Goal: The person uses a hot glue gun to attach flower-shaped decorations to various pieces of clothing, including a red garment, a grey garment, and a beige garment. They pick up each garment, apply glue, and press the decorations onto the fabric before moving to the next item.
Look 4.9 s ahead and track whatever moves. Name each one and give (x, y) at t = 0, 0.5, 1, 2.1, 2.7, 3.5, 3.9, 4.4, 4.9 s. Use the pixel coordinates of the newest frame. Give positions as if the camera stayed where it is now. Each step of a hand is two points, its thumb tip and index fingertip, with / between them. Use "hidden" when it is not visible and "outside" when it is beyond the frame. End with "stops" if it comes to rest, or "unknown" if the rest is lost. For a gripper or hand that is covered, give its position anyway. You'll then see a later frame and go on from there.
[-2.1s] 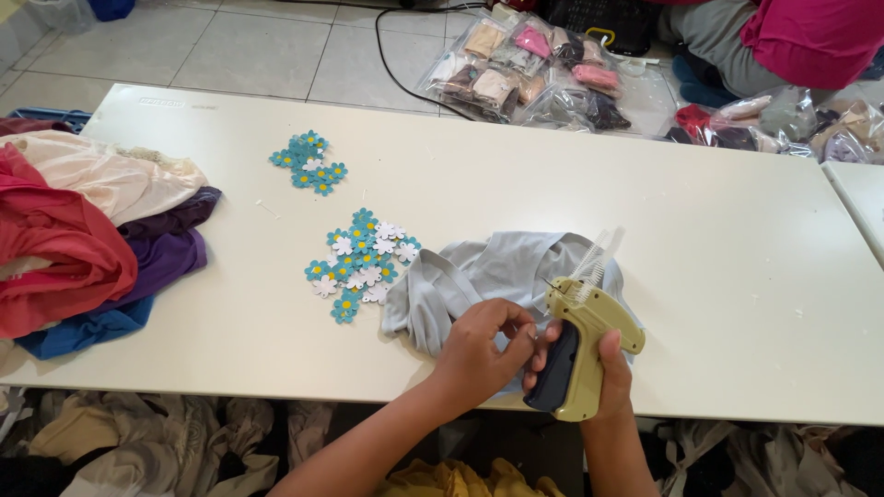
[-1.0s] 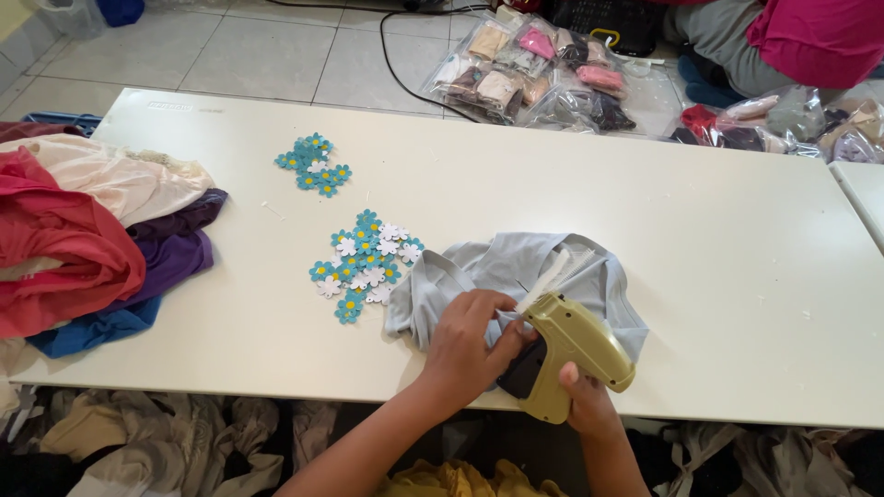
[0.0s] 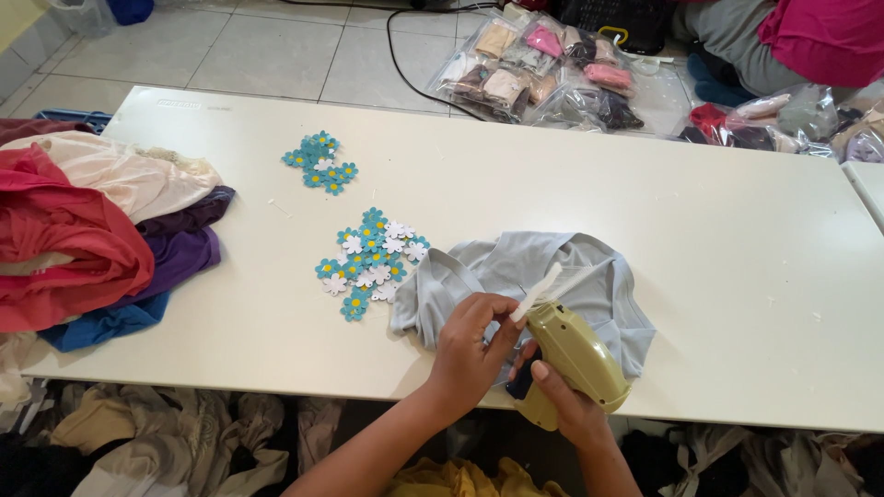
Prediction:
olive green tagging gun: (568, 360) (565, 360) (565, 361) (565, 374) (565, 356) (567, 292) (575, 302) (571, 299) (573, 306)
clear plastic fastener strip: (539, 291) (534, 286) (533, 281) (518, 284) (509, 267) (581, 212) (603, 228) (611, 230) (633, 237)
left hand: (516, 318)/(515, 312) (506, 312)/(509, 306) (503, 301)/(505, 301) (537, 289)/(539, 283) (531, 271)/(523, 266) (571, 295)/(529, 294) (572, 289)/(541, 300) (567, 287)/(535, 305) (569, 294)/(536, 310)
right hand: (534, 363)/(522, 357) (535, 367)/(514, 357) (541, 370)/(515, 354) (525, 387)/(525, 356) (530, 370)/(523, 351) (568, 355)/(564, 287) (586, 246)/(577, 244) (609, 231)/(598, 247) (638, 232)/(635, 240)

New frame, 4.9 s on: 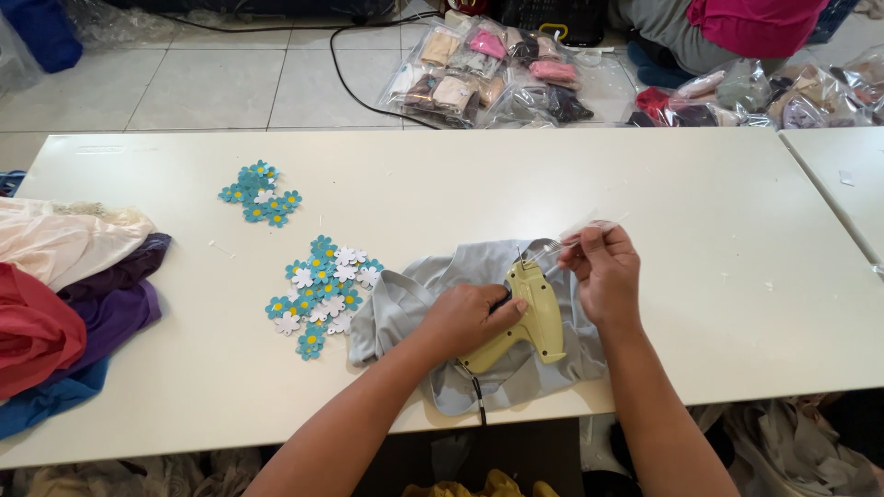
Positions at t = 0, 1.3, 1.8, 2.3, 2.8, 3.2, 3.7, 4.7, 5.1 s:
left hand: (522, 301)/(494, 321) (525, 303)/(495, 317) (527, 299)/(496, 312) (524, 294)/(495, 308) (526, 297)/(496, 307) (531, 307)/(501, 307) (538, 321)/(507, 317) (522, 307)/(494, 322) (522, 302)/(491, 314)
right hand: (584, 229)/(582, 238) (513, 251)/(516, 251) (506, 242)/(513, 243) (509, 236)/(513, 237) (531, 253)/(530, 252) (519, 233)/(518, 235) (534, 238)/(512, 263) (524, 247)/(524, 246) (514, 235)/(519, 236)

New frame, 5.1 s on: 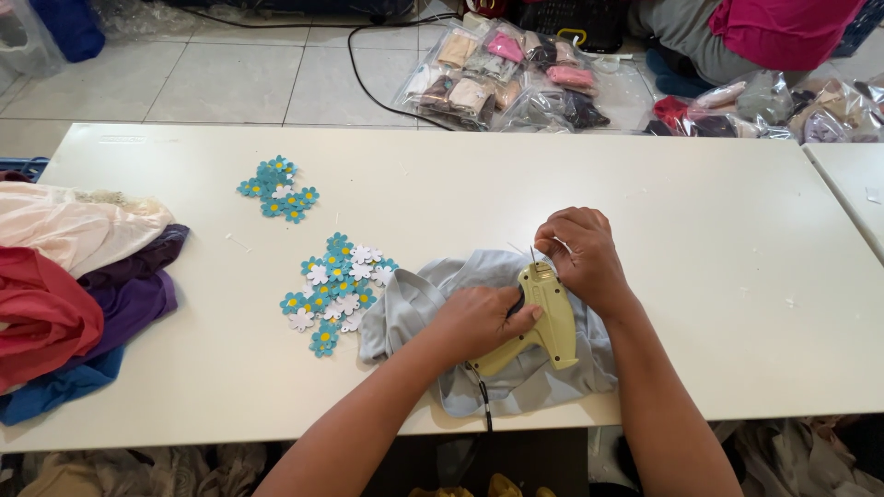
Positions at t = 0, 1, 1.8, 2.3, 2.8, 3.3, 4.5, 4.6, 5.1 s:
olive green tagging gun: (541, 316) (540, 304) (540, 303) (537, 309) (542, 305) (542, 299) (470, 274) (465, 273) (472, 269)
left hand: (540, 310)/(507, 321) (542, 310)/(507, 300) (537, 303)/(506, 302) (534, 320)/(523, 301) (545, 336)/(514, 266) (526, 333)/(530, 270) (463, 301)/(483, 248) (455, 295)/(473, 242) (470, 259)/(482, 244)
right hand: (533, 242)/(537, 243) (531, 222)/(539, 230) (547, 234)/(543, 252) (547, 235)/(542, 258) (557, 222)/(548, 248) (558, 222)/(553, 244) (552, 263)/(551, 261) (545, 266)/(540, 253) (534, 245)/(525, 242)

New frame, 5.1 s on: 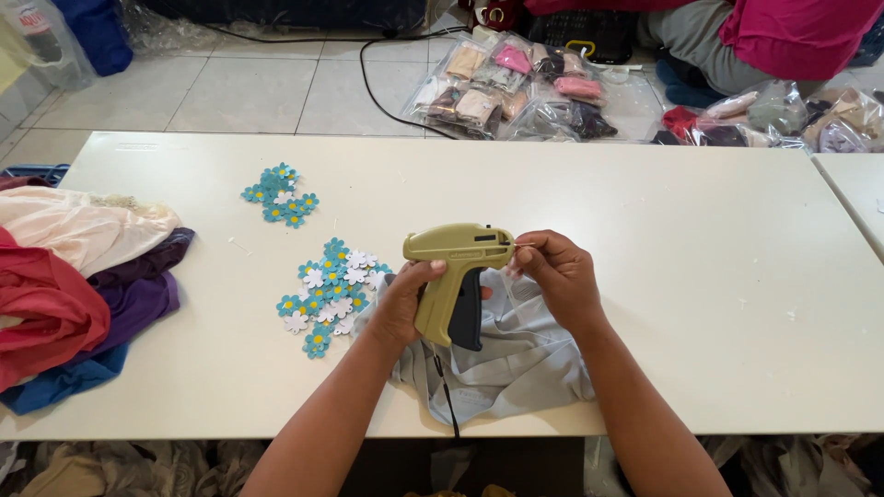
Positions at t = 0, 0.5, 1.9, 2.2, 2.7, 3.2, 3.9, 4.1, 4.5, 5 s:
olive green tagging gun: (453, 271) (427, 252) (449, 267) (464, 273) (501, 297) (512, 304) (511, 306) (517, 304) stops
left hand: (450, 260)/(464, 247) (415, 245)/(443, 235) (452, 259)/(463, 243) (472, 302)/(465, 257) (497, 308)/(508, 279) (504, 310)/(524, 287) (506, 313)/(526, 290) (509, 315)/(528, 291) (508, 307)/(527, 284) (507, 302)/(529, 282)
right hand: (521, 249)/(513, 246) (623, 210)/(610, 213) (611, 218)/(645, 201) (508, 307)/(528, 270) (591, 214)/(584, 229) (532, 245)/(536, 238) (529, 263)/(529, 266) (550, 235)/(551, 249) (541, 238)/(543, 252) (546, 244)/(545, 259)

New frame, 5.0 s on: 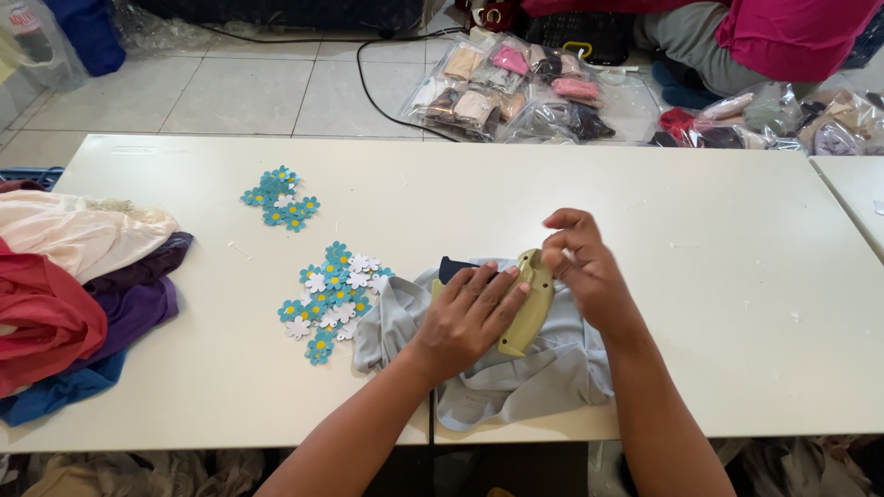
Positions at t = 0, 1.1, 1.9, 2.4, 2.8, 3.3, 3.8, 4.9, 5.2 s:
olive green tagging gun: (522, 304) (497, 281) (478, 266) (493, 279) (497, 283) (500, 285) (495, 283) (481, 261) (541, 280)
clear plastic fastener strip: hidden hidden (598, 220) (561, 209) (559, 212) (555, 209) (534, 217) (473, 200) (480, 226)
left hand: (511, 306)/(534, 287) (497, 298)/(495, 256) (489, 286)/(473, 244) (498, 297)/(490, 255) (498, 299)/(492, 258) (498, 301)/(496, 261) (498, 303)/(491, 260) (482, 299)/(455, 244) (509, 358)/(508, 294)
right hand: (551, 248)/(549, 263) (641, 214)/(656, 204) (593, 219)/(596, 220) (556, 220)/(560, 223) (553, 216)/(559, 225) (549, 215)/(557, 226) (528, 225)/(541, 237) (467, 324)/(468, 257) (543, 294)/(523, 254)

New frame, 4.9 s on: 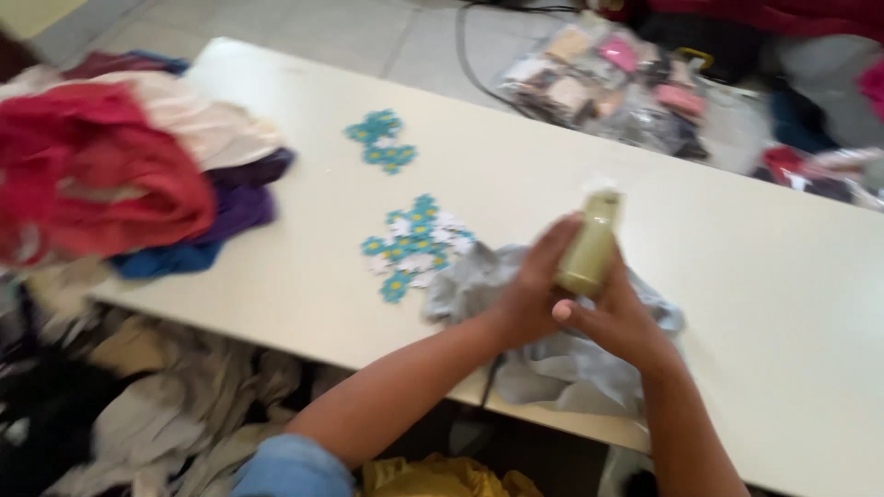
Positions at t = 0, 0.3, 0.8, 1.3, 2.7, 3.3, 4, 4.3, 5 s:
olive green tagging gun: (590, 248) (654, 283) (594, 329) (631, 345) (616, 430) (553, 416) (527, 416) (516, 406) (541, 388)
light grey garment: (559, 329) (559, 329) (550, 317) (539, 309) (586, 326) (587, 333) (574, 335) (574, 335) (582, 330)
clear plastic fastener strip: (602, 186) (600, 214) (596, 257) (645, 275) (627, 354) (563, 330) (553, 337) (542, 331) hidden
left hand: (583, 286)/(573, 225) (599, 348)/(622, 287) (481, 259)/(461, 263) (468, 262)/(468, 274) (492, 320)/(498, 332) (494, 348)/(499, 331) (471, 366)/(469, 342) (472, 365)/(476, 337) (412, 289)/(422, 277)
right hand: (557, 305)/(572, 242) (649, 297)/(632, 253) (584, 344)/(565, 317) (592, 350)/(597, 314) (584, 431)/(565, 389) (536, 424)/(513, 394) (518, 424)/(490, 397) (511, 412)/(486, 387) (503, 388)/(499, 357)

